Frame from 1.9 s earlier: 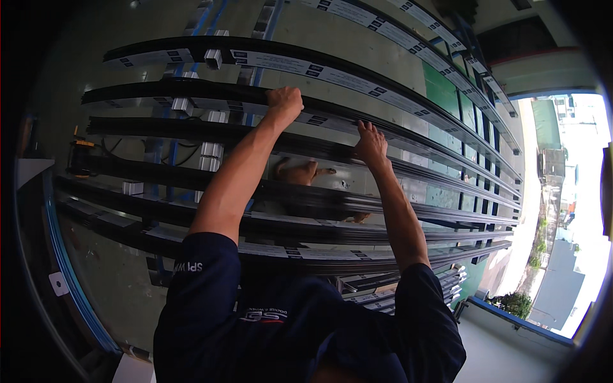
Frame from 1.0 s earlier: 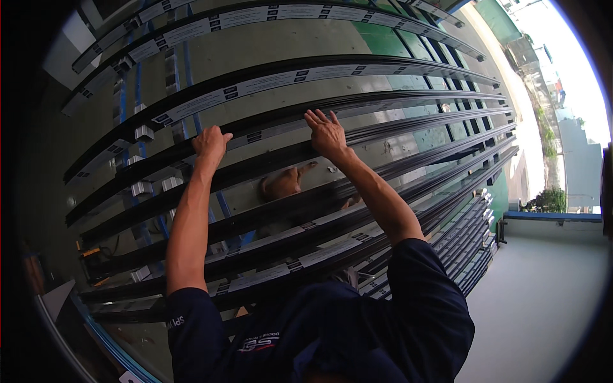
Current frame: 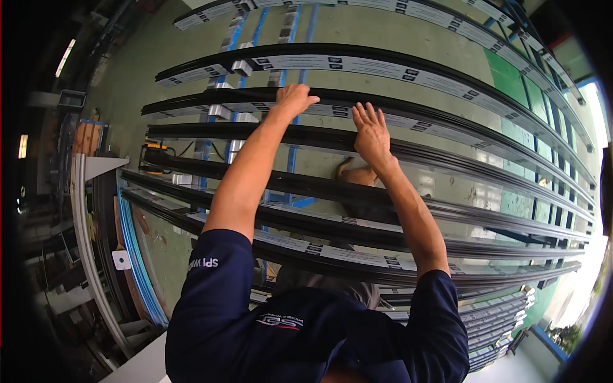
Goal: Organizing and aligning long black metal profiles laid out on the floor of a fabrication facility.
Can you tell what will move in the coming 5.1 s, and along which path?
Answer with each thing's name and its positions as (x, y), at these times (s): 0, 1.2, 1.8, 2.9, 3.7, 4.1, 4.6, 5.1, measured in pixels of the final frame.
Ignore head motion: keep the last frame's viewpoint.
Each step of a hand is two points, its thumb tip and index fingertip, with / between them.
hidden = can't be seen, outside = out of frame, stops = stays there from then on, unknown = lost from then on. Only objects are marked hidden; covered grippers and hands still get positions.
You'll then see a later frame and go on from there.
black rubber seal strip: (330, 96) (235, 82) (230, 84) (219, 104) (212, 107) (209, 101) (210, 103) (208, 107)
left hand: (317, 101)/(304, 99) (141, 112)/(138, 110) (146, 105)/(146, 103) (135, 112)/(135, 112) (141, 114)/(142, 114) (143, 113)/(143, 112) (147, 115)/(147, 110) (146, 116)/(148, 108)
right hand: (366, 130)/(360, 107) (327, 115)/(329, 94) (295, 112)/(302, 93) (245, 120)/(258, 100) (216, 121)/(226, 101) (203, 118)/(211, 101) (192, 122)/(198, 104) (176, 124)/(183, 107)

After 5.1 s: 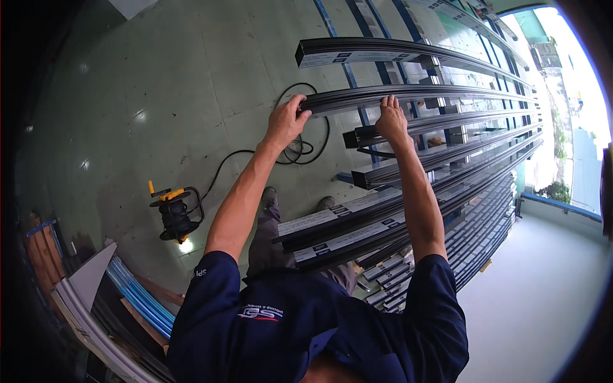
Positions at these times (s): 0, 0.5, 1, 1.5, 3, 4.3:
black rubber seal strip: (335, 96) (323, 98) (332, 95) (285, 129) (291, 141) (291, 141)
left hand: (311, 113)/(304, 99) (310, 112)/(300, 98) (303, 111)/(290, 96) (295, 110)/(282, 111) (231, 231)/(232, 230) (240, 213)/(241, 214)
right hand: (382, 117)/(385, 96) (322, 133)/(322, 108) (384, 119)/(378, 98) (437, 103)/(440, 89) (351, 294)/(354, 284) (362, 307)/(368, 290)

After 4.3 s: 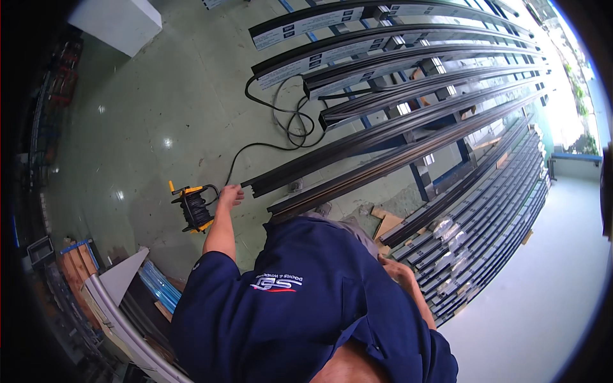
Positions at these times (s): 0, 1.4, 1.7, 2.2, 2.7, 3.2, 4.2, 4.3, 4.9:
black rubber seal strip: (266, 104) (246, 102) (243, 108) (242, 100) (242, 101) (241, 103) (232, 120) (226, 119) outside
silver metal shears: hidden (269, 96) (269, 95) (263, 92) (263, 91) (262, 91) (409, 226) (407, 234) (407, 267)
left hand: (240, 184)/(242, 187) (256, 77)/(255, 83) (256, 78)/(255, 85) (253, 78)/(251, 84) (253, 78)/(251, 84) (254, 77)/(252, 84) (184, 74)/(190, 70) (175, 67)/(181, 64) outside
right hand: (371, 271)/(379, 253) (267, 114)/(273, 115) (266, 112)/(273, 112) (262, 112)/(268, 112) (260, 109)/(267, 112) (258, 105)/(268, 112) (408, 237)/(409, 233) (407, 246)/(408, 241) (404, 278)/(403, 274)

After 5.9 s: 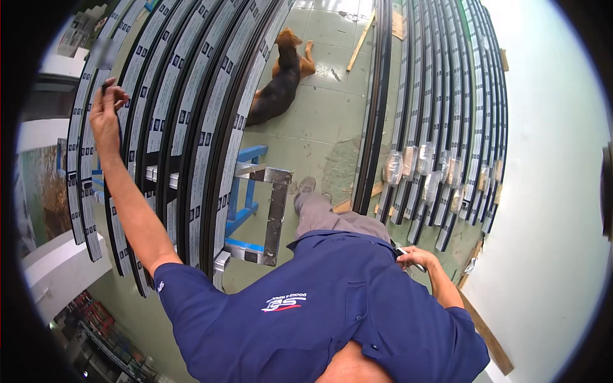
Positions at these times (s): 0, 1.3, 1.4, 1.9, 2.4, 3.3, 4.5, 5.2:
black rubber seal strip: (108, 88) outside outside outside outside outside hidden hidden
silver metal shears: (406, 255) (420, 40) (423, 32) outside outside outside outside hidden
left hand: (109, 91)/(115, 81) outside outside outside outside outside unknown
right hand: (397, 260)/(396, 259) (434, 44)/(422, 43) (435, 36)/(422, 34) outside outside outside outside unknown

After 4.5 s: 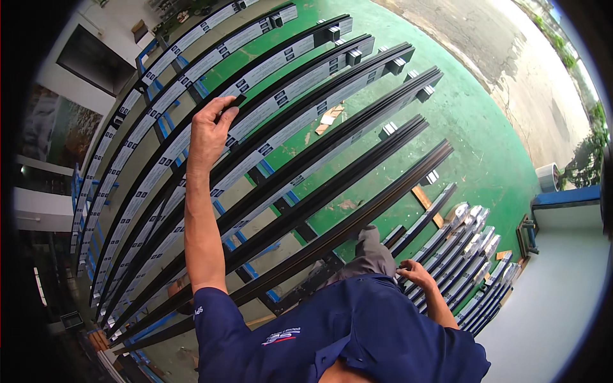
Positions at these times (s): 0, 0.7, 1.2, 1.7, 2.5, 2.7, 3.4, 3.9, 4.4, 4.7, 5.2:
black rubber seal strip: (182, 172) (362, 22) (352, 41) (356, 43) (220, 127) (223, 132) (223, 134) (221, 131) (241, 117) (252, 105) (226, 131)
left hand: (233, 106)/(235, 99) (362, 24)/(359, 25) (346, 42)/(339, 46) (348, 47)/(340, 49) (209, 134)/(206, 140) (213, 138)/(210, 145) (218, 136)/(213, 141) (216, 136)/(215, 140) (211, 141)/(209, 147) (209, 142)/(206, 148) (219, 134)/(216, 140)
right hand: (399, 270)/(401, 263) (370, 17)/(366, 24) (362, 34)/(364, 36) (363, 37)/(362, 37) (357, 44)/(356, 40) (359, 43)/(359, 40) (331, 48)/(337, 43) (227, 124)/(231, 123) (308, 70)/(303, 66) (335, 53)/(329, 37) (352, 29)/(351, 22)

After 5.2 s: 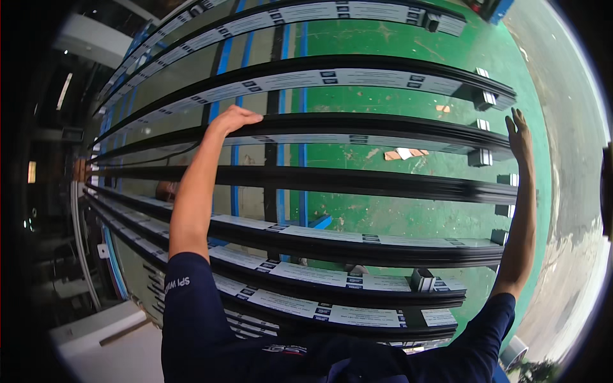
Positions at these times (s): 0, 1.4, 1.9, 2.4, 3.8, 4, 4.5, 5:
black rubber seal strip: (273, 119) (119, 155) (122, 151) (130, 148) (185, 132) (196, 130) (221, 126) (288, 116)
left hand: (260, 119)/(256, 119) (119, 155)/(119, 153) (131, 147)/(133, 145) (130, 147)/(131, 144) (165, 143)/(168, 132) (165, 142)/(166, 133) (165, 138)/(165, 132) (160, 140)/(157, 132)
right hand: (502, 117)/(507, 105) (372, 118)/(391, 110) (142, 136)/(155, 130) (133, 149)/(139, 142) (198, 131)/(207, 124) (222, 127)/(232, 117) (295, 116)/(302, 114) (456, 123)/(471, 121)

